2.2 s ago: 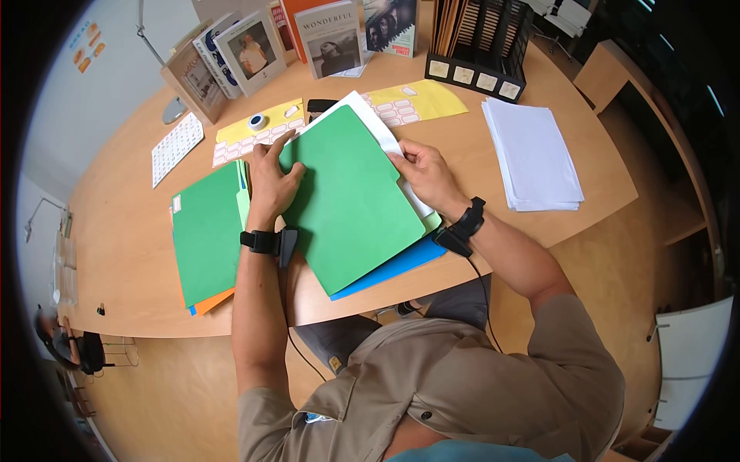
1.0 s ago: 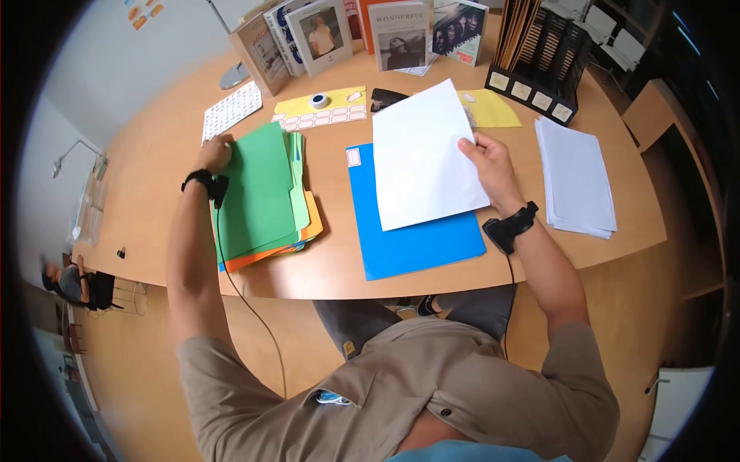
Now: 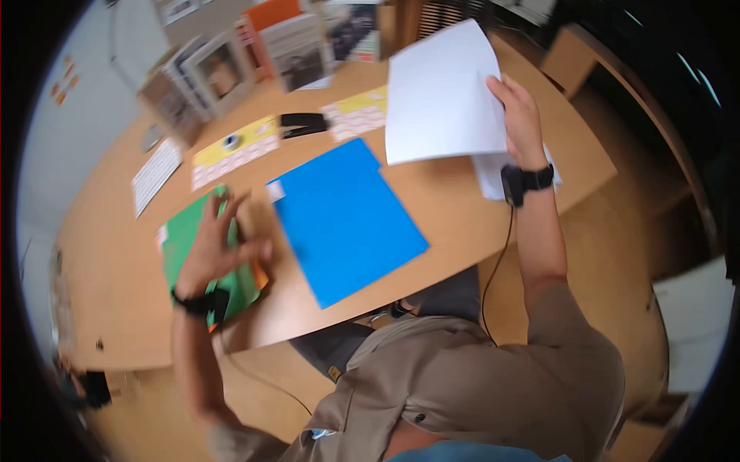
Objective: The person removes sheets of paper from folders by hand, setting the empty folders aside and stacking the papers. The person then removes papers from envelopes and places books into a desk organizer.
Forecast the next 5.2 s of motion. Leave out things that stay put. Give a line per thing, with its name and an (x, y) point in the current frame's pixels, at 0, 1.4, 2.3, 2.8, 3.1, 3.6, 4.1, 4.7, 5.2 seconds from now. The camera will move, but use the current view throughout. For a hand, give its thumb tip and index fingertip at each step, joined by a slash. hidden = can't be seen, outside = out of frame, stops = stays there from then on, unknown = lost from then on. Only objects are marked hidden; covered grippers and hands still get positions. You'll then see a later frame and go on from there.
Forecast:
white paper sheet: (444, 98) (510, 143) stops
blue folder: (347, 219) (352, 217) (365, 222) (333, 207) (321, 215) (348, 222) (352, 216) (340, 210) (198, 240)
white paper sheet: hidden hidden hidden (344, 148) (371, 208) (389, 195) (398, 195) (389, 146) (375, 166)
left hand: (264, 253)/(243, 197) (327, 209)/(306, 161) (304, 188)/(298, 163) (263, 157)/(269, 159) (268, 156)/(274, 159) (288, 164)/(298, 168) (289, 161)/(302, 166) (265, 147)/(272, 152) (157, 186)/(162, 180)
right hand: (491, 79)/(481, 78) (401, 145)/(401, 134) (373, 163)/(375, 146) (375, 144)/(359, 161) (366, 180)/(355, 156) (370, 170)/(363, 154) (374, 160)/(371, 153) (399, 136)/(392, 132) (399, 141)/(392, 137)

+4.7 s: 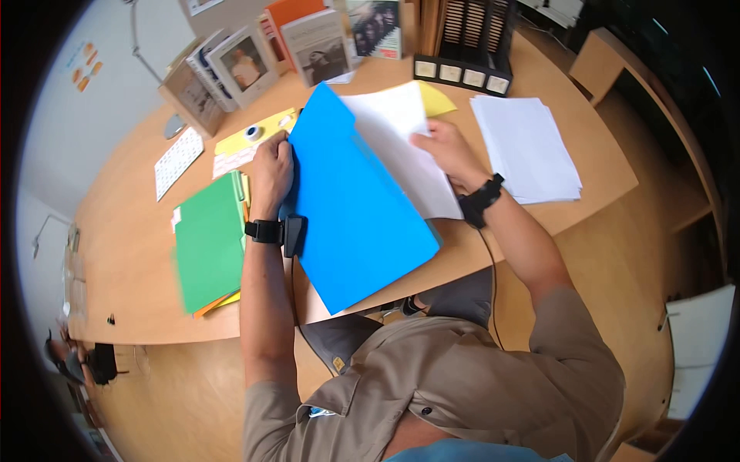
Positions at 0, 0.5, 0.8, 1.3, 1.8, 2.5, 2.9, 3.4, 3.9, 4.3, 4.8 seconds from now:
blue folder: (353, 206) (215, 226) (224, 237) (220, 234) stops
white paper sheet: (405, 144) (390, 163) (401, 150) (538, 133) (525, 145) hidden hidden hidden hidden hidden hidden
stack of white papers: (526, 148) (526, 148) (526, 148) (526, 148) (530, 156) (516, 155) (510, 156) (508, 154) (431, 120) (406, 119) (430, 125)
left hand: (281, 141)/(289, 146) (176, 173)/(182, 168) (189, 194)/(191, 187) (205, 251)/(173, 222) (257, 199)/(222, 169) (511, 182)/(489, 161) (503, 193)/(482, 167) (465, 162)/(443, 131) (380, 137)/(353, 97) (369, 147)/(335, 101) (364, 127)/(331, 60)
right hand: (415, 135)/(408, 130) (415, 139)/(409, 135) (438, 125)/(429, 122) (556, 124)/(554, 123) (545, 156)/(556, 136) (530, 162)/(532, 145) (525, 168)/(540, 147) (522, 169)/(516, 150) (456, 142)/(462, 111) (440, 144)/(447, 112) (478, 79)/(486, 67)

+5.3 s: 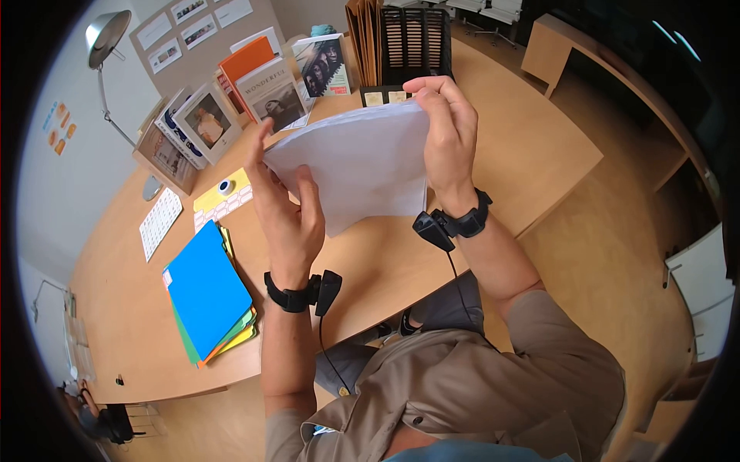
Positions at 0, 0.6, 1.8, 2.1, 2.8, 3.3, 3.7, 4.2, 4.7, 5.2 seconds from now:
blue folder: (208, 289) (208, 289) (208, 289) (208, 289) (208, 289) (208, 289) (208, 287) (205, 280) (193, 287) (234, 239)
stack of white papers: (356, 165) (351, 168) (354, 155) (353, 154) (448, 125) (509, 150) stops
stack of colored folders: (210, 296) (210, 296) (210, 296) (210, 296) (210, 296) (210, 296) (211, 294) (210, 287) (199, 293) (225, 236)
left hand: (305, 171)/(258, 126) (311, 179)/(289, 148) (329, 206)/(327, 192) (330, 207)/(327, 191) (332, 251)/(330, 215) (191, 304)/(162, 296) (199, 307)/(180, 315) (202, 299)/(197, 314) (184, 317)/(179, 311) (230, 297)/(204, 280)
right hand: (418, 89)/(410, 93) (386, 163)/(386, 136) (391, 204)/(391, 188) (387, 201)/(387, 186) (490, 157)/(486, 157) (540, 165)/(541, 160) (304, 226)/(300, 206) (231, 275)/(245, 252) (245, 283)/(250, 252) (268, 229)/(261, 191)

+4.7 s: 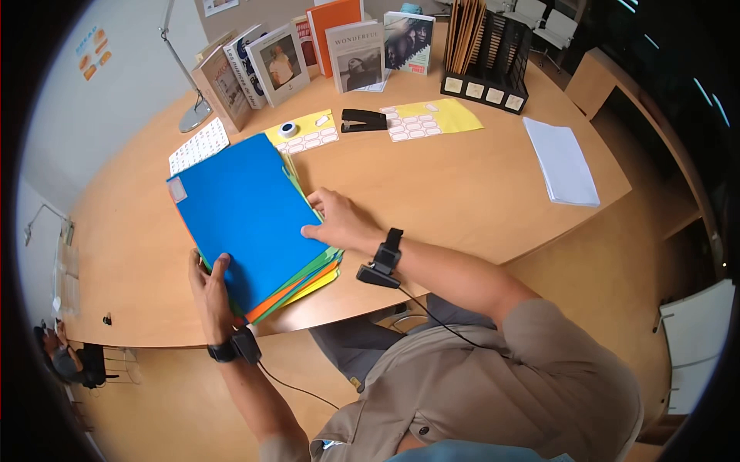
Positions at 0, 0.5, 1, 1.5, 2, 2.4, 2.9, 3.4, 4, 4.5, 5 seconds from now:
blue folder: (246, 219) (338, 168) (370, 158) (354, 169) (357, 175) (347, 181) (340, 193) (336, 205) (293, 218) (247, 238) (245, 238)
stack of colored folders: (252, 228) (328, 161) (364, 146) (349, 161) (352, 168) (341, 175) (333, 185) (329, 193) (293, 221) (248, 241) (247, 240)
left hand: (225, 252)/(217, 246) (307, 234)/(277, 209) (291, 197)/(210, 160) (285, 202)/(239, 161) (265, 216)/(258, 168) (282, 217)/(208, 193) (286, 231)/(264, 209) (289, 243)/(272, 223) (247, 246)/(239, 243) (208, 259)/(201, 264) (204, 244)/(173, 227)
right hand: (304, 228)/(313, 197) (376, 167)/(370, 130) (412, 76)/(377, 71) (378, 76)/(366, 99) (377, 84)/(369, 102) (385, 111)/(368, 107) (368, 210)/(363, 175) (373, 228)/(363, 196) (320, 249)/(330, 249) (355, 258)/(356, 257) (481, 129)/(478, 131)

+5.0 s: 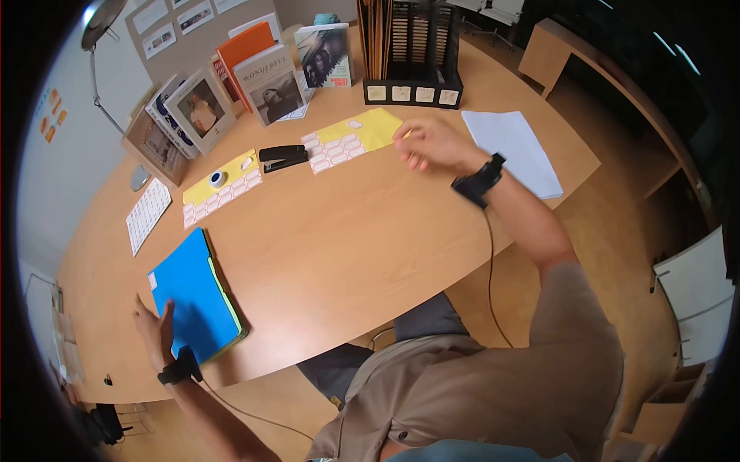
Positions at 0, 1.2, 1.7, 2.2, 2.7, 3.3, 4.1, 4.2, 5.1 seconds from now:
brown string-tie envelope: hidden (382, 18) (359, 131) (332, 255) (339, 246) (342, 251) (354, 257) (355, 260) (328, 248)
bunch of brown envelopes: (373, 39) (373, 24) (353, 137) (333, 266) (322, 330) stops
left hand: (166, 305)/(137, 295) (322, 227)/(321, 214) (321, 251)/(317, 190) (271, 234)/(264, 225) (269, 225)/(261, 206) (280, 231)/(259, 207) (291, 237)/(267, 218) (289, 232)/(270, 218) (269, 226)/(280, 224)
right hand: (399, 144)/(397, 147) (376, 17)/(386, 26) (448, 192)/(416, 158) (315, 248)/(322, 223) (322, 164)/(326, 153) (331, 174)/(327, 158) (335, 182)/(329, 166) (333, 178)/(327, 163) (293, 218)/(294, 212)

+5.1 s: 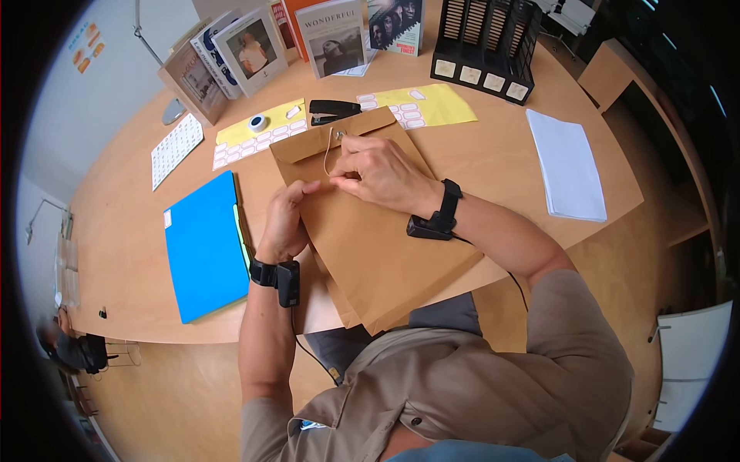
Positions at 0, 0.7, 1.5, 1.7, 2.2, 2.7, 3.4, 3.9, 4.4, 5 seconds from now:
brown string-tie envelope: (370, 219) (370, 224) (363, 209) (389, 231) (377, 225) (363, 217) (375, 237) (347, 222) (328, 159) (365, 156)
left hand: (310, 183)/(323, 183) (307, 181)/(317, 182) (291, 181)/(303, 174) (319, 190)/(331, 186) (307, 186)/(320, 182) (293, 182)/(308, 177) (313, 203)/(327, 194) (263, 193)/(306, 173) (202, 182)/(268, 147) (283, 176)/(289, 171)
right hand: (340, 179)/(343, 173) (344, 175)/(346, 169) (376, 121)/(391, 121) (353, 146)/(367, 151) (405, 76)/(412, 84) (393, 138)/(390, 136) (356, 135)/(349, 122) (342, 136)/(355, 143) (413, 92)/(400, 96) (461, 100)/(432, 104)

